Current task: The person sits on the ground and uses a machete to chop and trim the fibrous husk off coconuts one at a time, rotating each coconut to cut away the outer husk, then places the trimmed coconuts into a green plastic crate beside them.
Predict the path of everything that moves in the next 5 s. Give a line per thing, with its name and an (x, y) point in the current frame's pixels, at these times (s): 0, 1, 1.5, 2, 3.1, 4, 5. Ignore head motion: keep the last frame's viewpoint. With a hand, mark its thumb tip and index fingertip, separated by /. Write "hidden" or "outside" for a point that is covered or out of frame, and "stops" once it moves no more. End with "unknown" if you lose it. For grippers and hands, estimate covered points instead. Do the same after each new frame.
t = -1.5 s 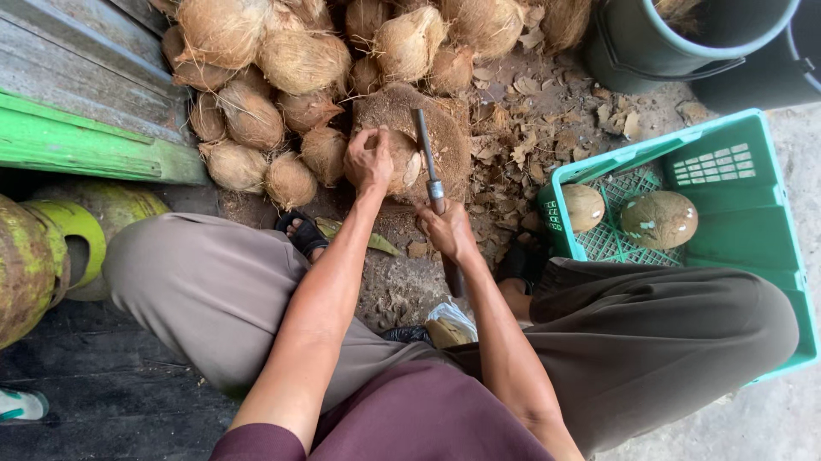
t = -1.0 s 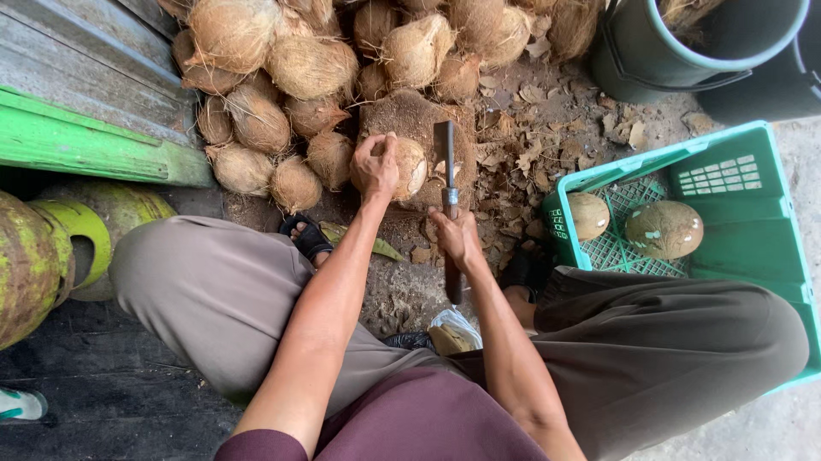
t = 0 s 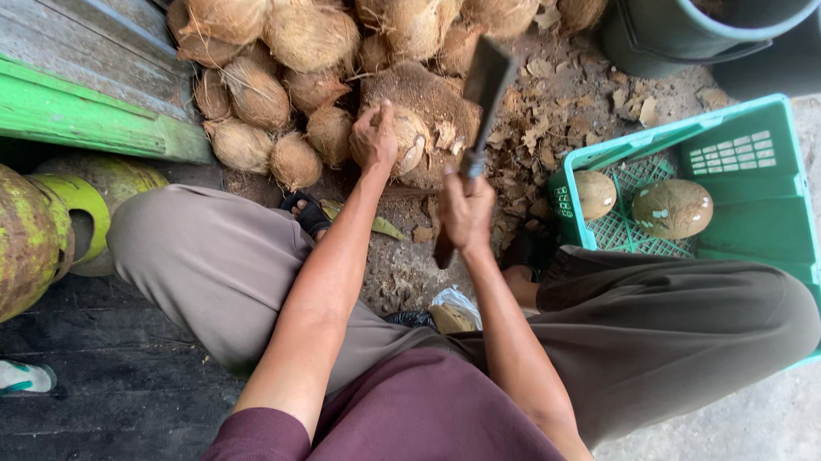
machete with wooden handle: (472, 164) (449, 168) (458, 165) (462, 160) (453, 164) (458, 160) (441, 177)
right hand: (447, 172)/(446, 186) (426, 180)/(436, 200) (435, 177)/(443, 190) (438, 175)/(447, 192) (436, 178)/(444, 191) (432, 175)/(440, 193) (424, 192)/(433, 205)

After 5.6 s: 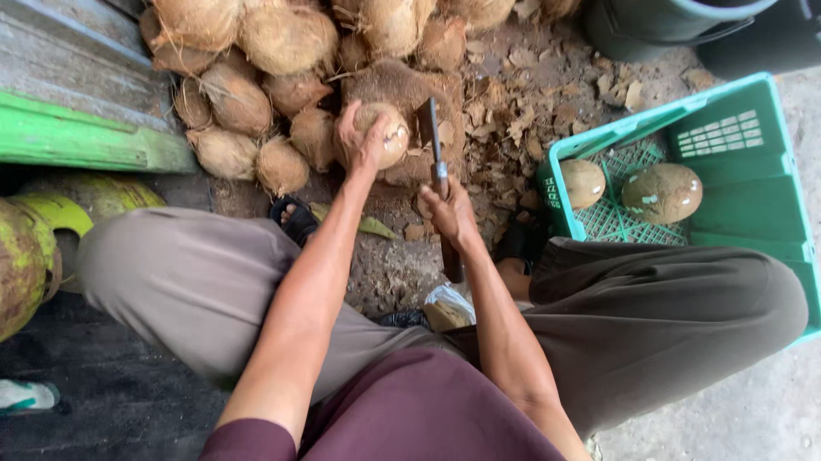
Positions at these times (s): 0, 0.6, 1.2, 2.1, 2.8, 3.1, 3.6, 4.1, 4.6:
partly trimmed coconut: (377, 136) (378, 134) (378, 135) (378, 139) (385, 132) (384, 134) (385, 134) (379, 131) (403, 135)
machete with wooden handle: (439, 172) (447, 157) (429, 169) (430, 171) (446, 163) (435, 174) (444, 167) (430, 171) (454, 157)
left hand: (389, 113)/(358, 97) (369, 98)/(368, 104) (366, 101)/(369, 106) (371, 105)/(362, 104) (377, 98)/(379, 102) (379, 101)/(375, 101) (378, 100)/(376, 98) (384, 103)/(363, 98) (395, 112)/(380, 97)
right hand: (421, 190)/(430, 192) (427, 171)/(436, 188) (412, 182)/(414, 196) (410, 184)/(419, 201) (424, 175)/(438, 191) (421, 184)/(417, 188) (425, 177)/(434, 194) (415, 189)/(419, 208) (432, 167)/(439, 180)

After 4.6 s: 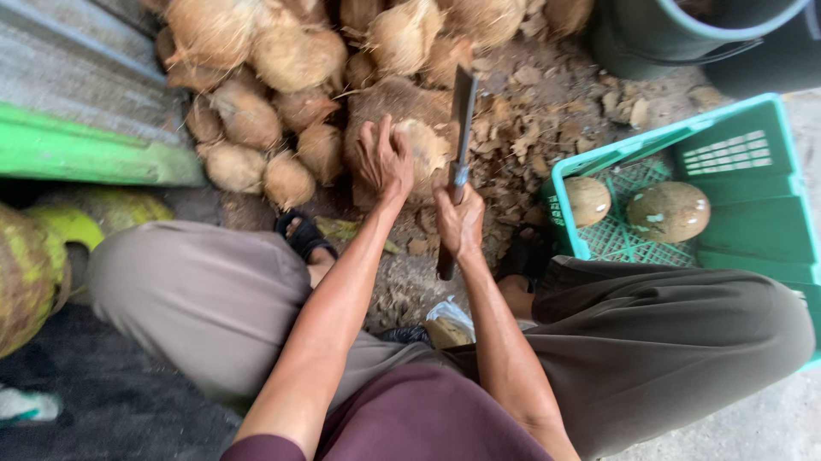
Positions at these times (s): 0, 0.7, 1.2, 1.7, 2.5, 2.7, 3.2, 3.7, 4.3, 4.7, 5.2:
partly trimmed coconut: (408, 151) (377, 152) (383, 153) (382, 155) (385, 151) (385, 148) (391, 146) (394, 148) (394, 149) (395, 148) (376, 154)
machete with wooden handle: (458, 174) (439, 176) (433, 183) (441, 175) (452, 175) (447, 176) (469, 179) (440, 187) (461, 171) (460, 169) (448, 176)
left hand: (400, 129)/(386, 114) (381, 117)/(371, 128) (383, 125)/(372, 132) (381, 126)/(371, 131) (397, 131)/(374, 112) (377, 108)/(373, 115) (385, 109)/(387, 126) (393, 113)/(390, 131) (396, 116)/(386, 129) (393, 116)/(387, 134) (364, 119)/(368, 129)
right hand: (437, 183)/(444, 197) (421, 191)/(433, 211) (418, 196)/(425, 211) (424, 189)/(428, 205) (431, 187)/(439, 188) (429, 189)/(438, 200) (443, 181)/(450, 203) (423, 193)/(421, 206) (439, 177)/(442, 197) (440, 175)/(446, 196) (428, 188)/(440, 207)

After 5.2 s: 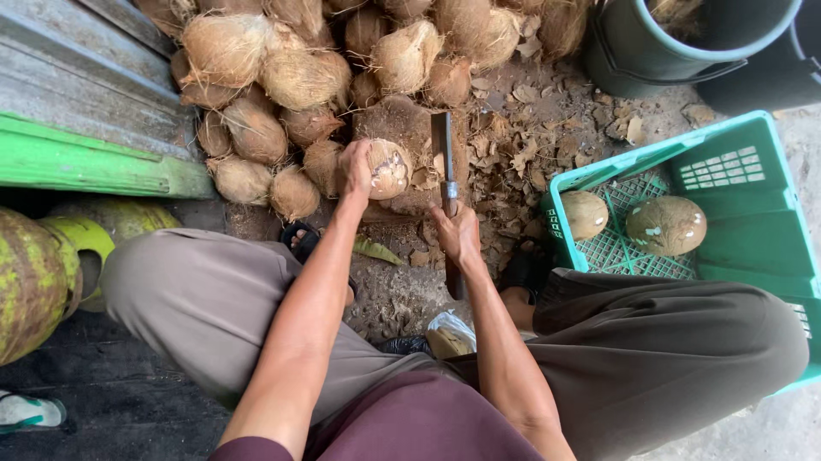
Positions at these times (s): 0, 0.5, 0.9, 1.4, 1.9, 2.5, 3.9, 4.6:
partly trimmed coconut: (380, 169) (396, 161) stops
machete with wooden handle: (450, 191) (445, 200) (445, 198) (455, 195) (458, 198) (467, 193) (457, 184) (446, 197)
left hand: (369, 135)/(373, 146) (394, 128)/(390, 132) (396, 133)/(399, 143) (396, 133)/(386, 129) (399, 135)/(398, 144) (401, 142)/(397, 140) (385, 133)/(384, 145) (398, 134)/(391, 143)
right hand: (430, 202)/(442, 221) (425, 209)/(440, 227) (427, 207)/(430, 221) (437, 205)/(448, 227) (443, 198)/(448, 216) (448, 198)/(450, 211) (437, 199)/(443, 221) (433, 207)/(441, 226)

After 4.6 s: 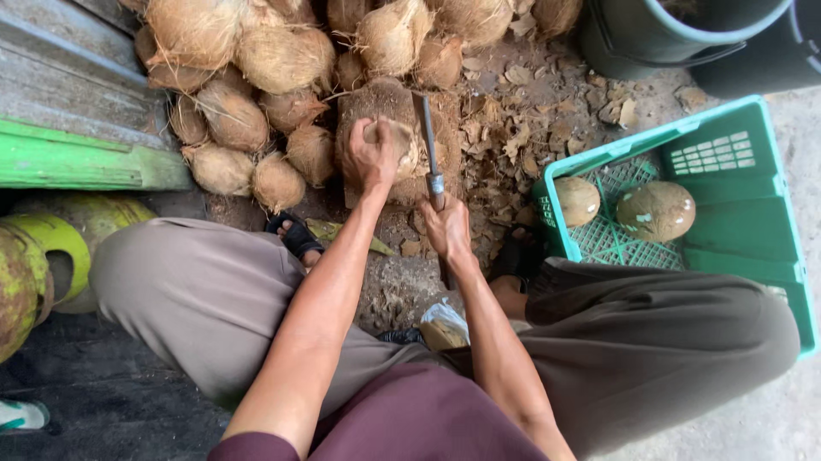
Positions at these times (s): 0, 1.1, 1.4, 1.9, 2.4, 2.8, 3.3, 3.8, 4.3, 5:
machete with wooden handle: (436, 184) (444, 182) (435, 183) (422, 190) (446, 174) (452, 172) (471, 166) (427, 186) (428, 176) (431, 179)
left hand: (385, 120)/(378, 129) (357, 124)/(359, 132) (351, 130)/(358, 138) (364, 134)/(363, 143) (351, 114)/(362, 130) (372, 109)/(376, 131) stops
right hand: (423, 196)/(431, 215) (427, 195)/(435, 210) (418, 194)/(424, 210) (412, 206)/(411, 210) (429, 186)/(438, 209) (429, 187)/(440, 209) (438, 178)/(438, 199) (409, 195)/(417, 212) (412, 191)/(422, 208) (417, 196)/(423, 210)

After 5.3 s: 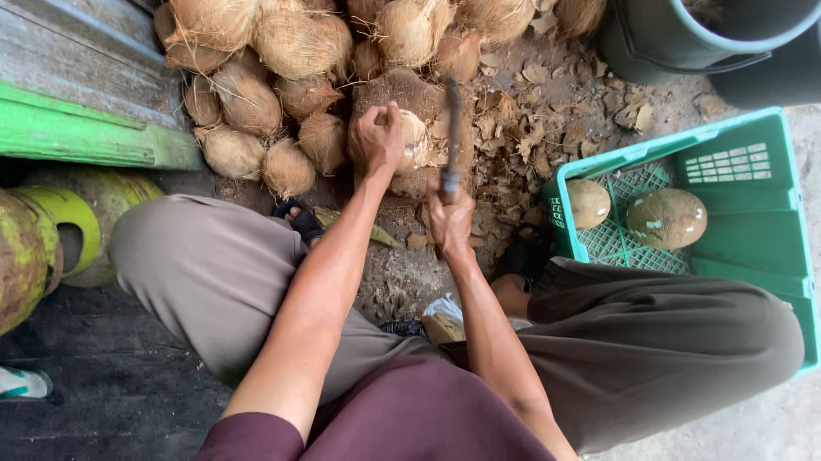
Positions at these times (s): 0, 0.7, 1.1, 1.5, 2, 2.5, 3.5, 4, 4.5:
machete with wooden handle: (449, 182) (455, 168) (443, 182) (456, 182) (461, 173) (444, 176) (434, 188) (433, 186) (460, 181)
left hand: (393, 105)/(393, 123) (398, 127)/(379, 109) (386, 112)/(375, 112) (388, 114)/(374, 110) (388, 114)/(377, 116) (389, 118)/(378, 118) (369, 111)/(370, 115) (369, 107)/(381, 125) (374, 100)/(371, 115)
right hand: (433, 180)/(439, 199) (434, 186)/(443, 203) (427, 197)/(429, 209) (441, 191)/(443, 208) (440, 185)/(443, 205) (427, 187)/(433, 204) (416, 201)/(424, 221) (429, 191)/(437, 212) (441, 194)/(445, 207)

